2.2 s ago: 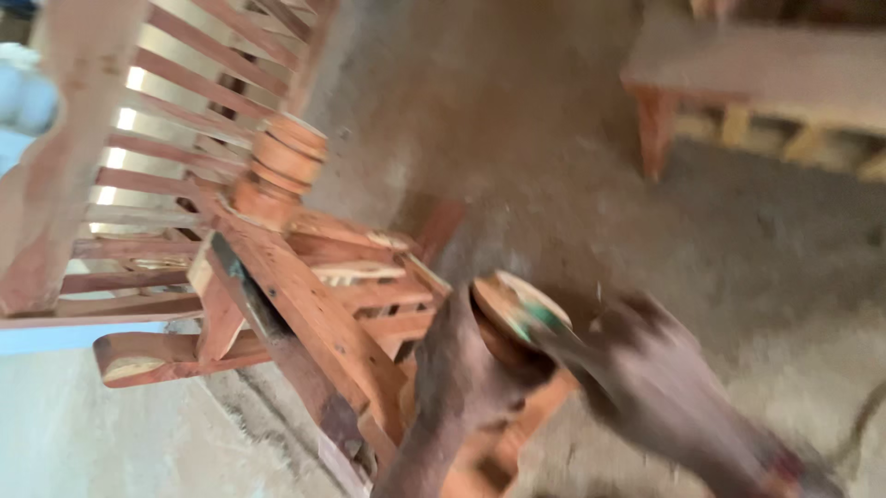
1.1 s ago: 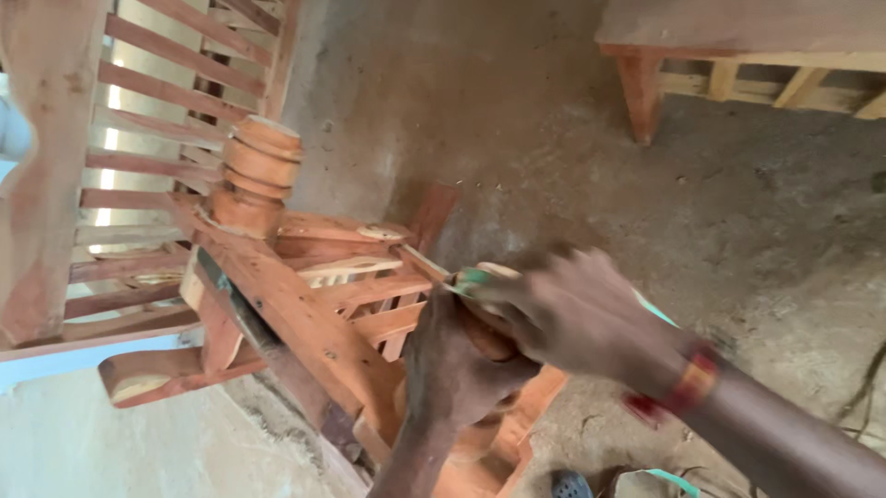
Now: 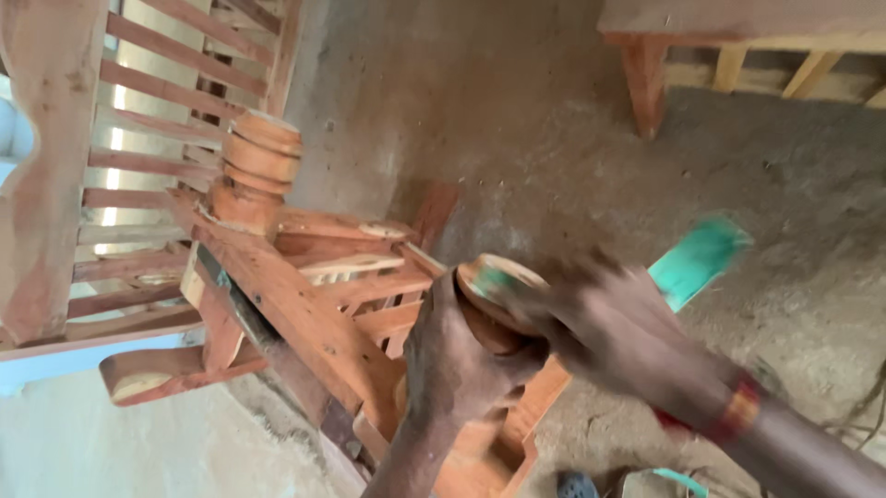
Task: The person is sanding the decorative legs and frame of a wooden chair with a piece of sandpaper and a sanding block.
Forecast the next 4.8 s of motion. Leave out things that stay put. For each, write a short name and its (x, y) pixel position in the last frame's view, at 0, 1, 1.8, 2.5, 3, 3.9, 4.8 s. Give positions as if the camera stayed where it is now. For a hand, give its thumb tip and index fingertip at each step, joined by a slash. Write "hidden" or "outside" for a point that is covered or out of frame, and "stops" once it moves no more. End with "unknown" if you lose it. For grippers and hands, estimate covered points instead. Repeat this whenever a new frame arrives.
green-backed sandpaper strip: (685, 270) (669, 274) (530, 308) (550, 317) (715, 317) (734, 382) (552, 297)
right hand: (548, 328)/(505, 302) (500, 292)/(456, 262) (548, 338)/(521, 318) (563, 345)/(528, 306) (546, 338)/(499, 292) (713, 336)/(696, 285) (568, 319)/(549, 293)

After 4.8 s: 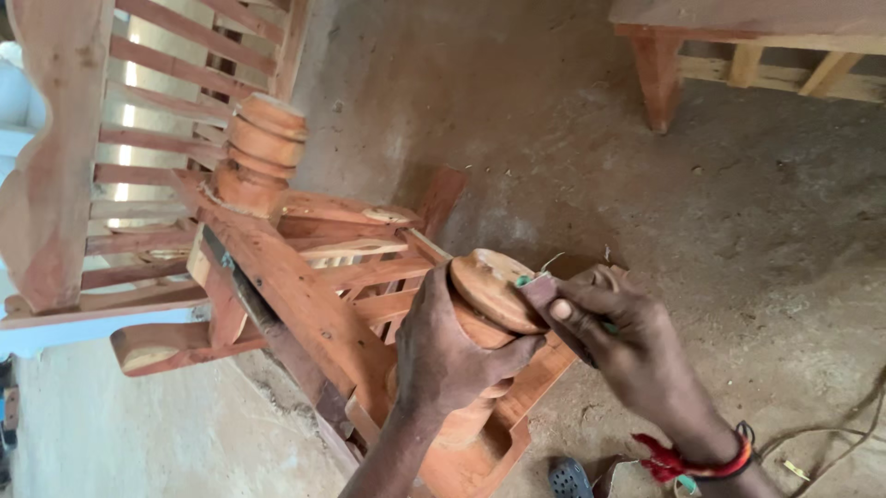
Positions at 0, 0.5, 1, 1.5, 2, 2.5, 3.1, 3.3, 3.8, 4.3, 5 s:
green-backed sandpaper strip: (543, 295) (583, 327) (702, 331) (535, 278) (640, 308) (657, 332) (658, 322) (621, 297) (660, 327) (639, 299) (657, 300)
left hand: (536, 339)/(465, 262) (537, 334)/(464, 265) (535, 340)/(467, 267) (535, 336)/(460, 261) (531, 341)/(466, 270) (533, 338)/(462, 265) (538, 344)/(464, 274) (534, 343)/(468, 281) (530, 333)/(462, 266) (531, 341)/(465, 270) (536, 340)/(472, 269)
right hand: (557, 317)/(540, 290) (530, 317)/(523, 295) (514, 310)/(500, 296) (485, 280)/(475, 248) (504, 301)/(495, 288) (517, 297)/(525, 301) (516, 317)/(514, 307) (475, 275)/(478, 269) (507, 307)/(501, 290) (506, 300)/(490, 277) (517, 309)/(496, 284)

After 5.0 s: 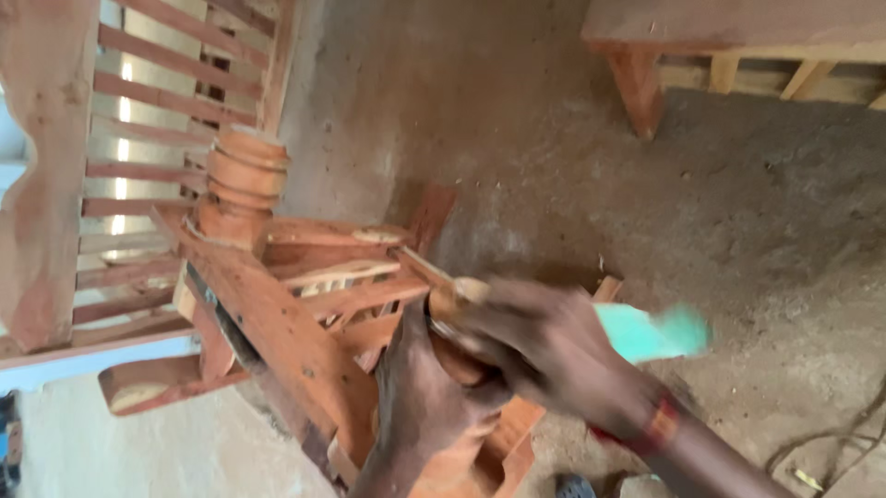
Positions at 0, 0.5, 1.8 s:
green-backed sandpaper strip: (637, 332) (665, 325) (651, 296)
right hand: (496, 346)/(473, 322) (527, 361)/(511, 349) (541, 359)/(520, 346)

